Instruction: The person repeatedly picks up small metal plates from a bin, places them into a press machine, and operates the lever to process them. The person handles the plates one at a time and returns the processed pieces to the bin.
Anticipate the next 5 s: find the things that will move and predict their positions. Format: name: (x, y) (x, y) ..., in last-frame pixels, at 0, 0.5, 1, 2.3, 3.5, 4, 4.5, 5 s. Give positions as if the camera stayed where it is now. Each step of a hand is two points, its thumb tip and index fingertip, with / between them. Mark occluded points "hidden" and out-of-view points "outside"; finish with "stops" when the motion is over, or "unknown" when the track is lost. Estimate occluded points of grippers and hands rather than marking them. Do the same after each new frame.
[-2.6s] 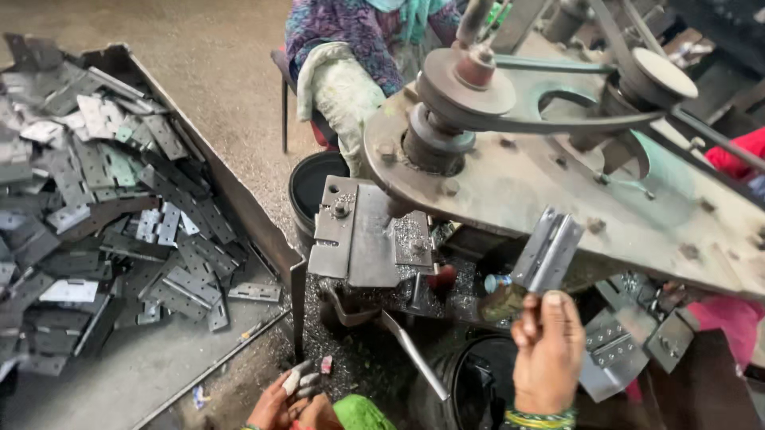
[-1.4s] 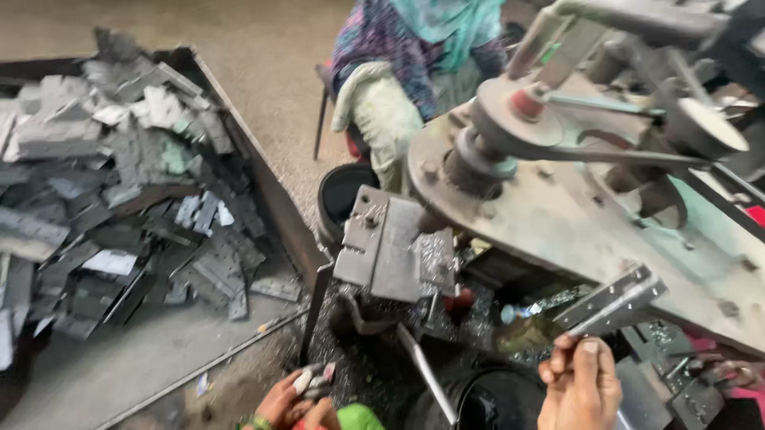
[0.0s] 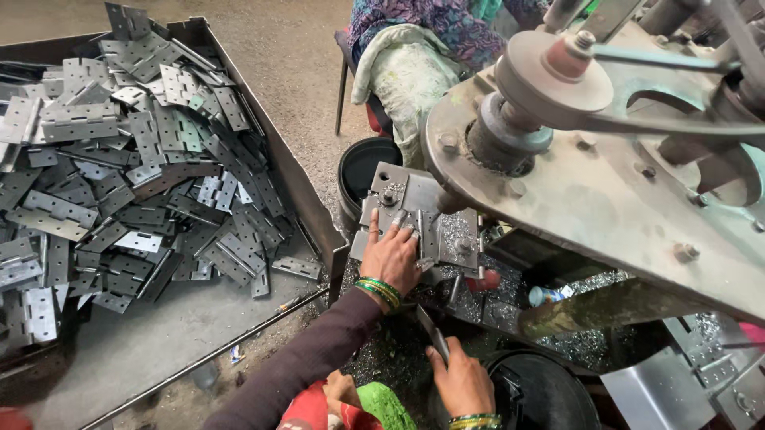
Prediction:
steel hinge plate: (416, 234) (416, 243) (418, 238) (418, 222) (420, 209) (421, 196) (421, 240) (421, 238)
left hand: (414, 271)/(410, 242) (407, 278)/(410, 246) (404, 272)/(412, 242) (407, 243)/(412, 223) (407, 235)/(413, 219) (414, 220)/(417, 205) (420, 281)/(416, 237) (423, 256)/(424, 238)
right hand: (432, 350)/(447, 353) (432, 348)/(444, 356) (426, 348)/(438, 352) (432, 347)/(445, 354) (427, 352)/(442, 355) (420, 357)/(432, 364) (434, 343)/(447, 349) (434, 341)/(446, 347)

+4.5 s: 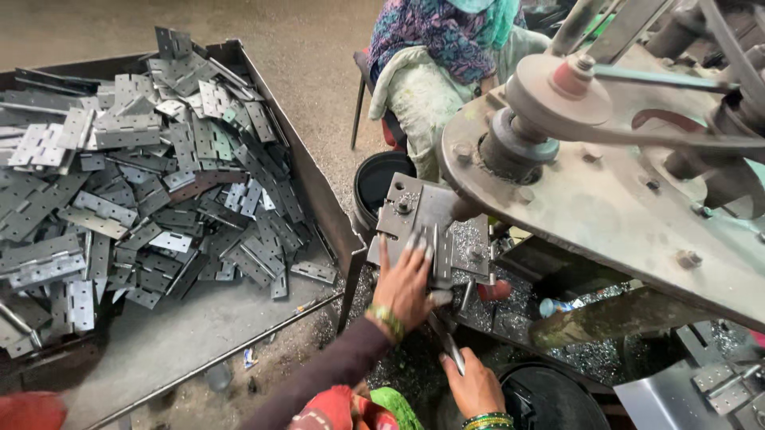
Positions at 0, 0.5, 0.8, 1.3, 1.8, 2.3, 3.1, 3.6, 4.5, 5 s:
steel hinge plate: (433, 252) (434, 249) (431, 257) (429, 250) (427, 251) (424, 246) (430, 227) (432, 218) (438, 181) hidden
left hand: (432, 292)/(428, 249) (435, 267)/(436, 249) (444, 297)/(441, 267) (430, 282)/(422, 244) (423, 293)/(420, 257) (416, 278)/(418, 252) (420, 256)/(422, 230) (423, 243)/(424, 235) (437, 255)/(428, 223) (282, 282)/(253, 272)
right hand: (444, 355)/(457, 362) (444, 353)/(456, 361) (443, 354)/(456, 360) (437, 367)/(450, 374) (439, 366)/(454, 373) (432, 367)/(449, 382) (439, 367)/(454, 376) (442, 368)/(458, 380) (445, 369)/(457, 372) (447, 360)/(458, 363)

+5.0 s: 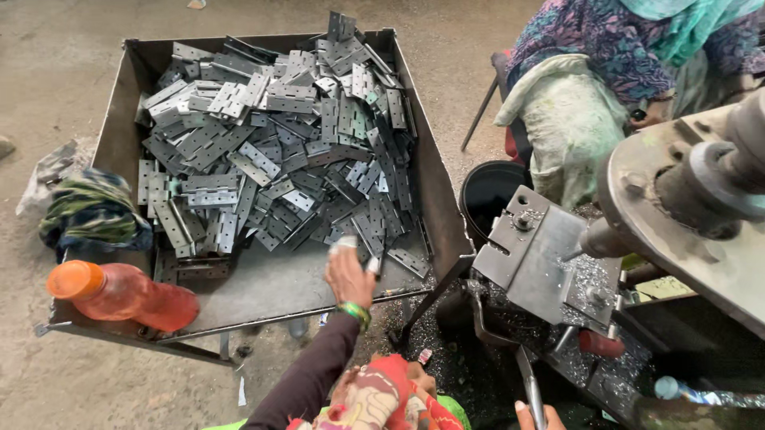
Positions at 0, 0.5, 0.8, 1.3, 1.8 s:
steel hinge plate: (362, 235) (361, 245) (364, 253) (540, 283) (555, 275)
left hand: (376, 263)/(354, 245) (363, 253)/(339, 246) (353, 261)/(354, 255) (514, 286)/(507, 254) (532, 312)/(531, 272)

